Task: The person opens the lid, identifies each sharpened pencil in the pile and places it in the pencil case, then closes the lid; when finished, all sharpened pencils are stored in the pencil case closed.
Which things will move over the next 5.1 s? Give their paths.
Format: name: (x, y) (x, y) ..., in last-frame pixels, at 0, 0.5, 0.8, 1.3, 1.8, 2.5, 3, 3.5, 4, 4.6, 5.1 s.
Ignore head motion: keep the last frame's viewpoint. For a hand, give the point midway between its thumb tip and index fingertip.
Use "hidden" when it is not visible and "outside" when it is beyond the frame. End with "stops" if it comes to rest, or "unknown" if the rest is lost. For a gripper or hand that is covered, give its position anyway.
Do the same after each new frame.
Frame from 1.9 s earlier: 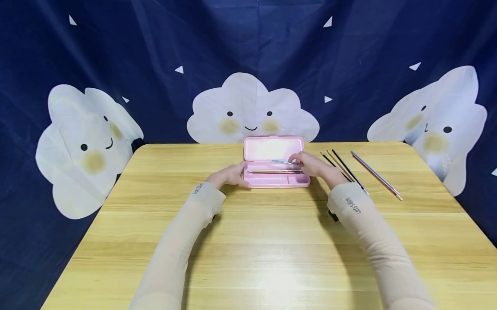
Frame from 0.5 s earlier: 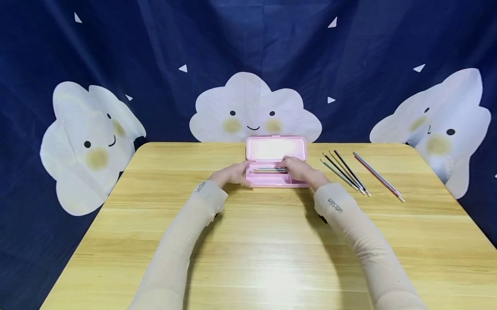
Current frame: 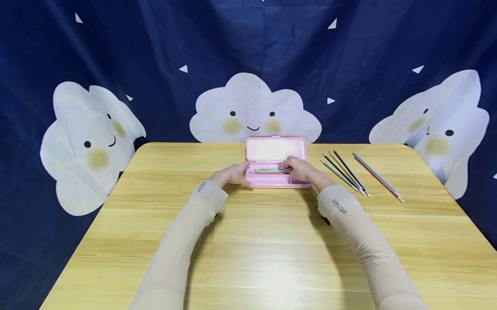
yellow pencil: (346, 171) (346, 171) (346, 171) (346, 171) (346, 171) (346, 171) (344, 172) (344, 171) (344, 171) (331, 165) (302, 165)
right hand: (283, 169) (290, 166) (299, 166) (317, 166) (332, 167) (341, 167) (346, 170) (347, 171) (346, 172) (333, 165) (309, 166)

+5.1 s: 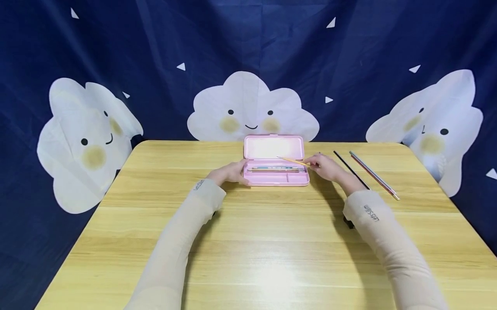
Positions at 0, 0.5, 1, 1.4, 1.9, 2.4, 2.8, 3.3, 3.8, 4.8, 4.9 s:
yellow pencil: (301, 163) (283, 164) (277, 164) stops
right hand: (307, 165) (291, 165) (282, 164) (279, 164) (276, 164) (280, 164) (291, 165) (308, 167) (326, 169) (340, 173) (340, 173)

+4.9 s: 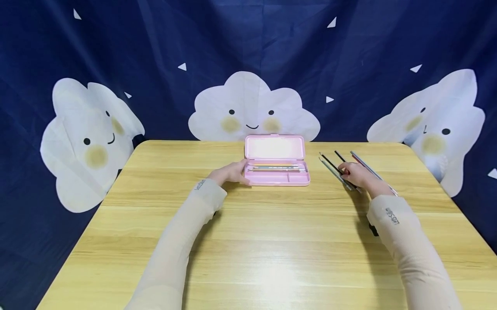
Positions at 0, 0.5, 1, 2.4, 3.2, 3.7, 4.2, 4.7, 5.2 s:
dark green pencil: (339, 171) (339, 168) (326, 161) (277, 167) stops
right hand: (340, 173) (342, 169) (330, 163) (283, 167) (279, 169) (283, 168) (285, 168) (300, 167) (316, 167)

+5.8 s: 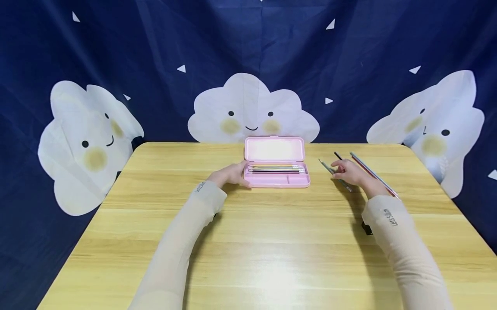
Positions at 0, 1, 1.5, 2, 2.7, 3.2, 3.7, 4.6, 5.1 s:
teal pencil: (335, 175) (334, 175) (325, 167) (304, 165) (281, 164) (276, 167) stops
right hand: (331, 171) (332, 174) (324, 168) (307, 167) (288, 166) (279, 166) (276, 167) (295, 158) (307, 151)

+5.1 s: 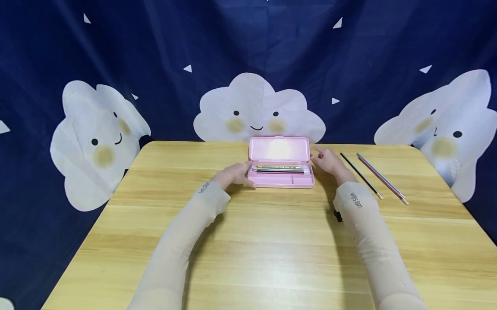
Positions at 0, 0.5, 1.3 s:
left hand: (253, 173) (253, 173) (254, 162)
right hand: (312, 151) (307, 151) (312, 163)

